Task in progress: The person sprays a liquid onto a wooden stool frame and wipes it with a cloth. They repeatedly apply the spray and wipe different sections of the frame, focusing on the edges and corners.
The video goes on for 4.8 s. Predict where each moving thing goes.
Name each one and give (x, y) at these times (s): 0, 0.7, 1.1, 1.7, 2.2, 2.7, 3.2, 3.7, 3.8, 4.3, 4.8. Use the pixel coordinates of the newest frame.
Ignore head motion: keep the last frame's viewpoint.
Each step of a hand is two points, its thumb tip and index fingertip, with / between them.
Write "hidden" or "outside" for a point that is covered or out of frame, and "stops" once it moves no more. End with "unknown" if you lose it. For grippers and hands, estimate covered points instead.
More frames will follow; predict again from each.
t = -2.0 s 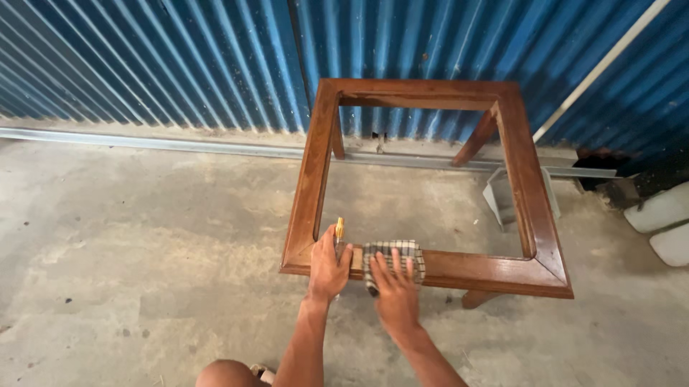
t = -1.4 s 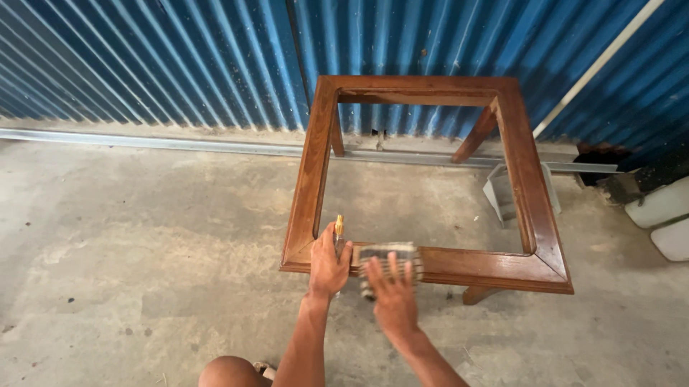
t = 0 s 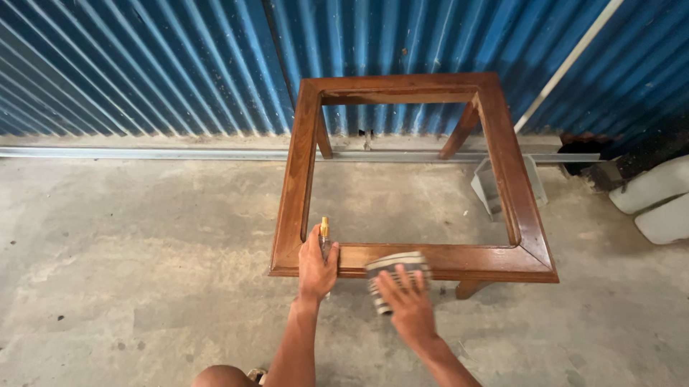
checkered cloth: (397, 275) (429, 266) (424, 273) (420, 260) (403, 261) (385, 257) (371, 250) (396, 251) (410, 250) (414, 253) (420, 252)
right hand: (384, 300)/(377, 278) (419, 286)/(410, 264) (412, 295)/(404, 273) (420, 285)/(403, 259) (401, 284)/(382, 262) (385, 284)/(366, 259) (371, 266)/(352, 251) (395, 267)/(375, 246) (405, 267)/(390, 240) (413, 277)/(393, 251) (420, 272)/(400, 247)

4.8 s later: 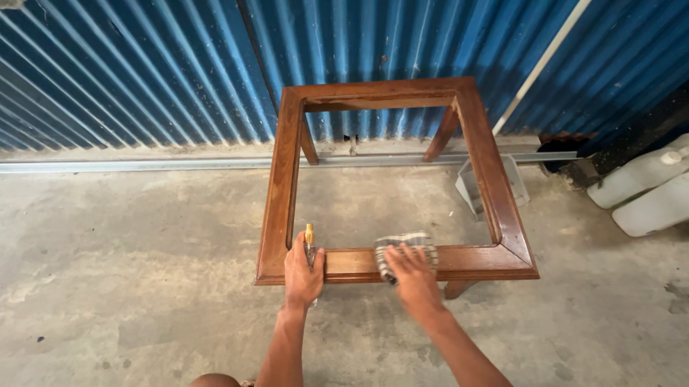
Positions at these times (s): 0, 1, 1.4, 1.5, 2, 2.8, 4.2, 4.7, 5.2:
checkered cloth: (406, 253) (413, 264) (426, 257) (417, 263) (422, 260) (449, 260) (474, 264) (478, 264) (475, 271)
small clear spray bottle with gold nozzle: (310, 246) (305, 248) (303, 247) (303, 246) (302, 247) (389, 247) (439, 269) (445, 281) (445, 272)
left hand: (320, 250)/(306, 231) (317, 251)/(304, 233) (316, 249)/(302, 231) (316, 249)/(301, 232) (315, 250)/(301, 231) (398, 255)/(385, 230) (446, 278)/(444, 237) (450, 290)/(453, 249) (450, 276)/(451, 239)
right hand: (406, 272)/(386, 249) (413, 287)/(394, 264) (417, 279)/(405, 250) (412, 289)/(395, 261) (417, 282)/(401, 255) (442, 286)/(429, 254) (481, 278)/(469, 257) (486, 276)/(476, 256) (485, 283)/(474, 262)

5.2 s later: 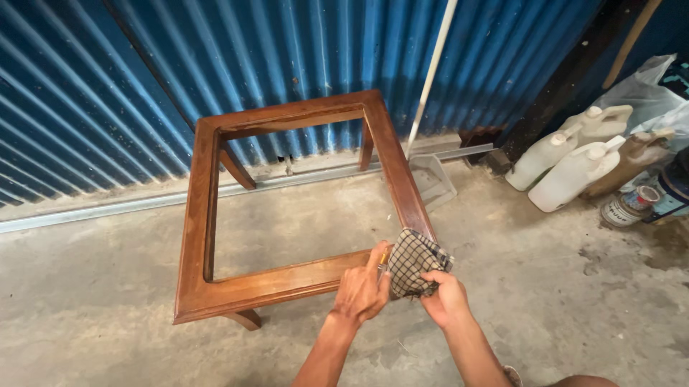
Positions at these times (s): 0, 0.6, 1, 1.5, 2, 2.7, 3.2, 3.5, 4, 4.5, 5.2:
checkered cloth: (417, 263) (427, 248) (416, 257) (417, 257) (399, 265) (373, 259) (363, 258) (375, 260) (385, 266) (384, 265) (405, 252)
small clear spray bottle with gold nozzle: (382, 270) (337, 263) (336, 260) stops
left hand: (387, 273)/(384, 238) (343, 262)/(332, 231) (342, 261)/(331, 231) (342, 261)/(330, 232) stops
right hand: (426, 273)/(416, 255) (435, 266)/(436, 238) (405, 282)/(402, 250) (412, 282)/(401, 251) (400, 287)/(381, 262) (363, 271)/(352, 257) (355, 276)/(341, 258) (373, 278)/(356, 256) (390, 292)/(366, 270) (388, 292)/(365, 267) (399, 279)/(387, 250)

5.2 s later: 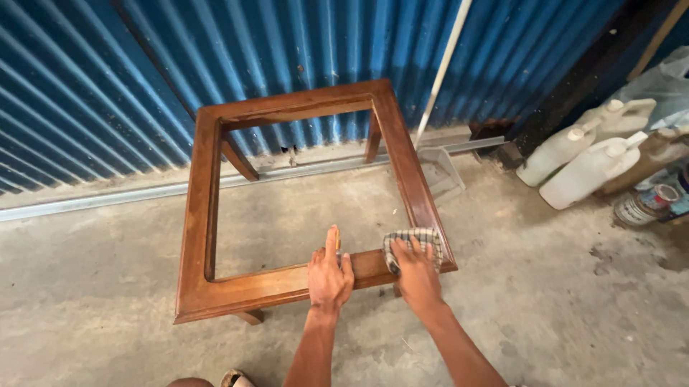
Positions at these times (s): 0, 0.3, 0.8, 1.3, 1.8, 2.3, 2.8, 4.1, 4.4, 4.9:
checkered cloth: (413, 247) (389, 271) (399, 260) (417, 254) (418, 264) (412, 278) (430, 273) (430, 266) (429, 243) (428, 242)
small clear spray bottle with gold nozzle: (339, 255) (338, 257) (336, 256) (335, 256) (334, 256) (334, 257) (333, 257) (337, 260) (366, 258) (391, 246)
left hand: (345, 256)/(332, 226) (345, 257)/(330, 226) (343, 258)/(329, 227) (342, 256)/(328, 226) (341, 256)/(328, 226) (341, 258)/(327, 228) (340, 258)/(326, 228) (344, 264)/(331, 233) (374, 261)/(359, 230) (400, 247)/(378, 221)
right hand: (407, 274)/(395, 245) (392, 295)/(370, 271) (397, 286)/(379, 258) (406, 280)/(398, 247) (411, 291)/(400, 259) (408, 301)/(395, 279) (420, 301)/(414, 269) (426, 296)/(408, 267) (431, 268)/(415, 240) (438, 272)/(419, 240)

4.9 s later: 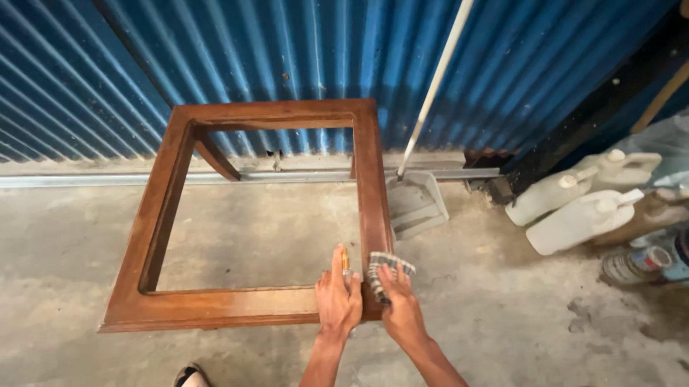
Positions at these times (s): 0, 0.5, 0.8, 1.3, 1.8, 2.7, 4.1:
checkered cloth: (390, 274) (385, 268) (386, 283) (385, 273) (377, 263) (373, 254) (377, 246)
right hand: (395, 308)/(380, 271) (395, 300)/(374, 266) (399, 315)/(375, 282) (396, 300)/(373, 272) (390, 285)/(363, 269) (369, 279)/(354, 265) (391, 275)/(365, 245)

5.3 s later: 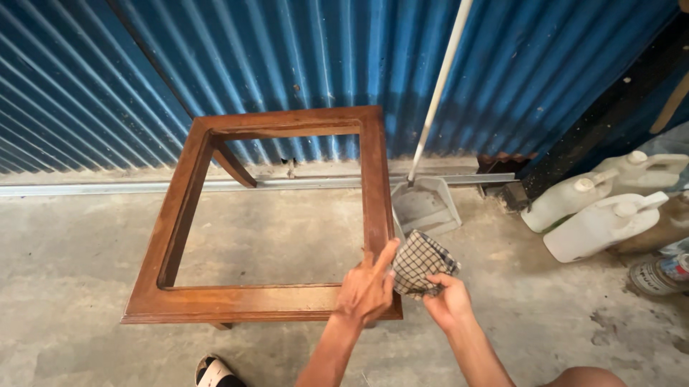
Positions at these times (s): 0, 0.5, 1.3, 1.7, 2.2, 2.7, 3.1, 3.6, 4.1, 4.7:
checkered cloth: (424, 263) (422, 256) (421, 257) (426, 260) (427, 266) (426, 268) (426, 268) (433, 264) (391, 251) (388, 279)
small clear spray bottle with gold nozzle: (385, 273) (385, 275) (386, 265) (366, 269) (364, 223) (359, 193) (358, 190) (353, 220) (346, 258) (339, 266)
left hand: (392, 274)/(395, 239) (389, 281)/(394, 245) (387, 270)/(390, 234) (366, 272)/(375, 241) (362, 232)/(378, 200) (360, 204)/(370, 179) (361, 202)/(367, 174) (358, 253)/(362, 219) (360, 264)/(336, 242) (354, 272)/(327, 253)
right hand: (431, 276)/(423, 259) (432, 268)/(424, 249) (431, 265)/(422, 249) (437, 268)/(429, 252) (438, 274)/(432, 259) (438, 277)/(431, 259) (438, 278)/(431, 261) (444, 271)/(438, 256) (396, 277)/(376, 250) (399, 308)/(375, 281)

